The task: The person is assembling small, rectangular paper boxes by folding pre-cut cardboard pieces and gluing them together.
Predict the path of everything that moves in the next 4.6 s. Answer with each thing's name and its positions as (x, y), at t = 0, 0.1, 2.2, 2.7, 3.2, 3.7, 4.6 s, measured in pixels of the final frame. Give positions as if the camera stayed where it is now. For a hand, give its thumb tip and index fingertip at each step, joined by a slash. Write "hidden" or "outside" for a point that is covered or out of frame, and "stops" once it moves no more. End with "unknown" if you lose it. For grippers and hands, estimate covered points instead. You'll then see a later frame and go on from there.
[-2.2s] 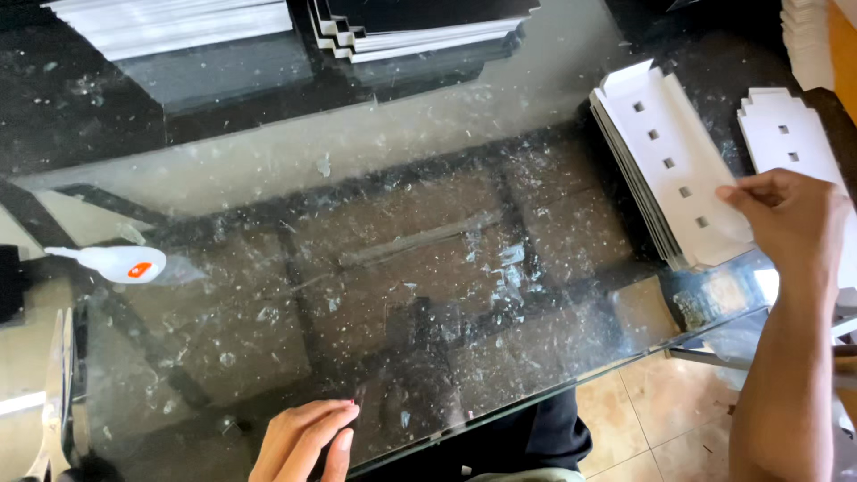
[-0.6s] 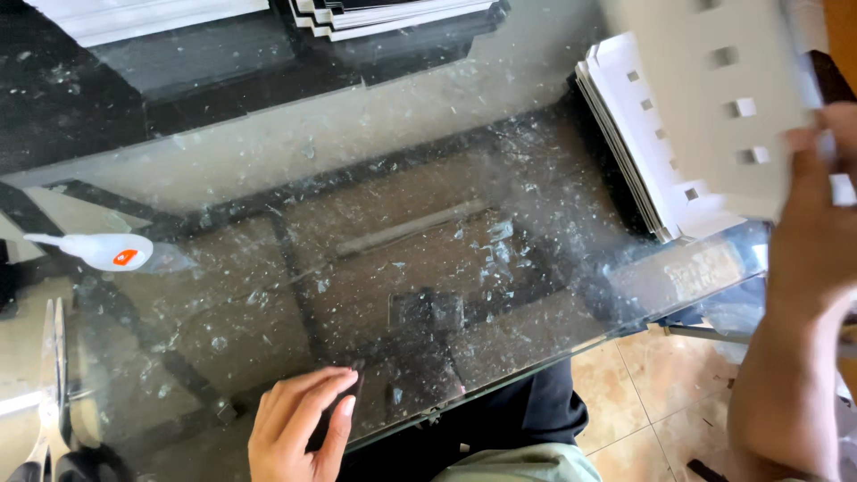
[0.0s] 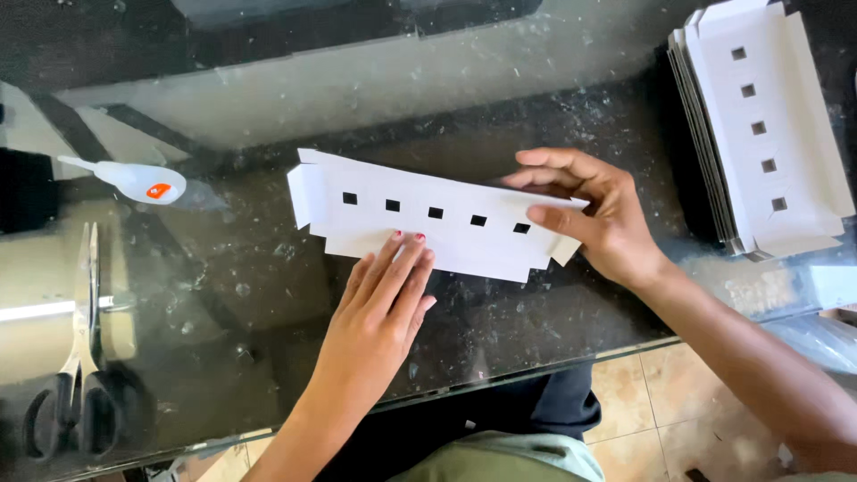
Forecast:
white die-cut box blank with five square holes: (437, 217) (437, 219) (439, 203) (439, 208) (452, 207) (458, 178) (436, 170)
black rectangular card with white back: hidden hidden hidden hidden hidden (312, 366) (318, 332)
right hand: (529, 211)/(521, 162) (537, 216)/(519, 171) (527, 200)/(504, 162) (526, 200)/(504, 162) (534, 200)/(516, 160) (538, 196)/(524, 154) (520, 186)/(511, 143)

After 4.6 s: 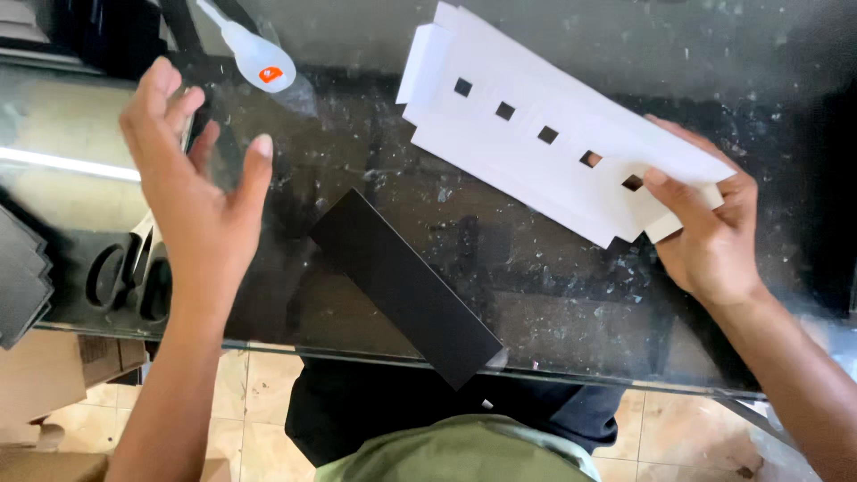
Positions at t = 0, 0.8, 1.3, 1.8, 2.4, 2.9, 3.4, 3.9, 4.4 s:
white die-cut box blank with five square holes: (552, 133) (528, 157) (535, 156) (535, 153) (534, 153) (534, 153) (527, 158) stops
small white glue bottle with orange label: (260, 60) (502, 260) (486, 283) (573, 259) (578, 262) (563, 259) (459, 233) (463, 226) (448, 222)
left hand: (254, 135)/(167, 72) (487, 281)/(491, 265) (472, 300)/(470, 286) (564, 284)/(548, 258) (572, 288)/(551, 263) (556, 285)/(537, 258) (452, 251)/(439, 232) (462, 241)/(446, 224) (449, 236)/(434, 220)
right hand: (655, 174)/(658, 123) (632, 202)/(632, 157) (643, 202)/(630, 152) (643, 198)/(622, 150) (642, 197)/(621, 151) (639, 197)/(623, 150) (639, 202)/(633, 155) stops

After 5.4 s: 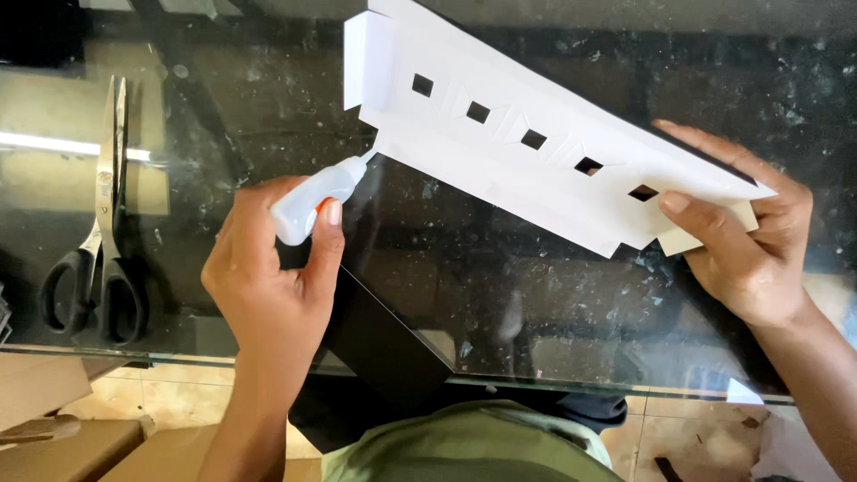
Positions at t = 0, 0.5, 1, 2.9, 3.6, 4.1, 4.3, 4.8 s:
white die-cut box blank with five square holes: (533, 141) (534, 139) (530, 137) (552, 142) (556, 146) (555, 154) (555, 163) (559, 170)
black rectangular card with white back: (355, 319) (355, 319) (355, 319) (355, 319) (428, 387) (515, 241) (514, 223) (508, 213)
small white glue bottle with orange label: (316, 199) (310, 197) (182, 170) (204, 99) stops
left hand: (322, 202)/(301, 193) (319, 202)/(298, 190) (213, 199)/(182, 173) (407, 450)/(406, 369) (426, 463)/(445, 406) (529, 296)/(549, 265) (517, 278)/(542, 250) (515, 272)/(537, 241)
right hand: (668, 198)/(669, 133) (667, 197)/(670, 129) (663, 195)/(667, 129) (687, 199)/(686, 133) (693, 203)/(697, 138) (696, 213)/(697, 149) (694, 218)/(698, 157) (697, 221)/(703, 164)

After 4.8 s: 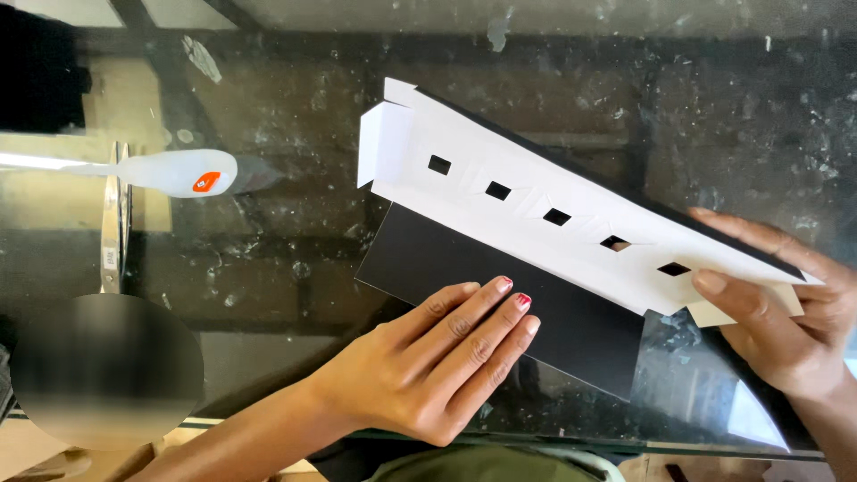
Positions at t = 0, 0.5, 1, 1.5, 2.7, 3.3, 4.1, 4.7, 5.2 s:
white die-cut box blank with five square holes: (557, 217) (542, 220) (539, 220) (538, 219) (535, 221) (537, 221) (545, 225) (537, 224) (539, 218)
left hand: (513, 356)/(534, 322) (509, 346)/(535, 319) (511, 332)/(537, 315) (512, 342)/(537, 317) (511, 319)/(537, 317) (517, 354)/(560, 315) (570, 379)/(644, 319) (585, 361)/(626, 311) (507, 324)/(540, 274)
right hand: (702, 279)/(707, 216) (697, 280)/(697, 224) (691, 280)/(681, 223) (689, 279)/(679, 221) (687, 277)/(679, 223) (686, 277)/(671, 222) (693, 281)/(664, 222) (688, 278)/(674, 232) (686, 275)/(672, 235)

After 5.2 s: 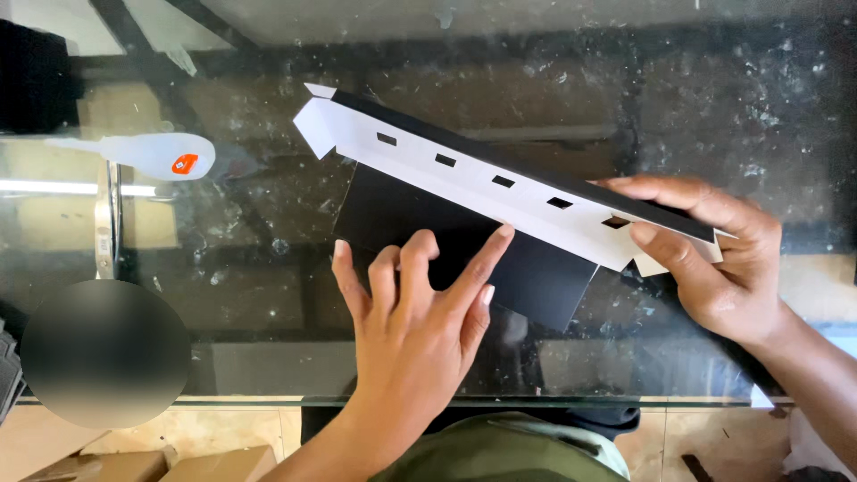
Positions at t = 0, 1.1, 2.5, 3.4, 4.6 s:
white die-cut box blank with five square holes: (502, 182) (506, 173) (518, 154) (511, 236) (482, 228)
black rectangular card with white back: (462, 246) (460, 243) (465, 251) (449, 193) (512, 181)
left hand: (476, 282)/(501, 229) (384, 227)/(352, 175) (587, 385)/(586, 325) (469, 439)/(446, 287) (208, 325)/(138, 143)
right hand: (641, 223)/(624, 187) (641, 221)/(634, 172) (653, 214)/(657, 115) (529, 441)/(561, 320) (596, 199)/(604, 176)

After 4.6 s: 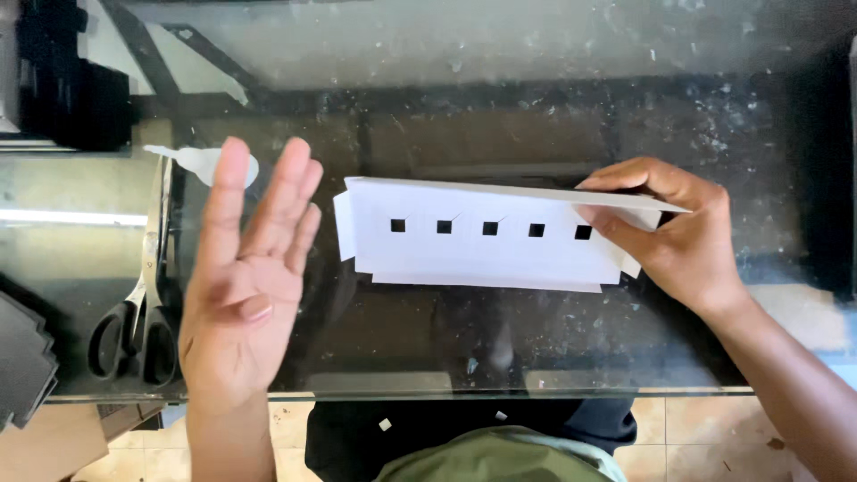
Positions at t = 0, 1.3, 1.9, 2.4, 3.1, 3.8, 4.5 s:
white die-cut box blank with five square holes: (490, 236) (495, 205) (496, 207) (501, 178) (490, 189) (498, 195) (502, 197)
black rectangular card with white back: (516, 195) (502, 251) (526, 173) (496, 226) (474, 235) (479, 242) (483, 244)
small white glue bottle with orange label: (205, 163) (205, 163) (205, 163) (256, 210) (490, 300) (516, 312) (527, 321)
left hand: (278, 296)/(233, 151) (358, 282)/(392, 257) (237, 196)/(143, 169) (273, 220)/(247, 198) (511, 306)/(499, 289) (542, 312)/(517, 292) (554, 311)/(533, 291)
right hand: (586, 209)/(592, 190) (591, 231)/(587, 187) (613, 194)/(607, 163) (615, 224)/(612, 198) (629, 222)/(600, 207) (618, 224)/(600, 212) (623, 228)/(600, 213)

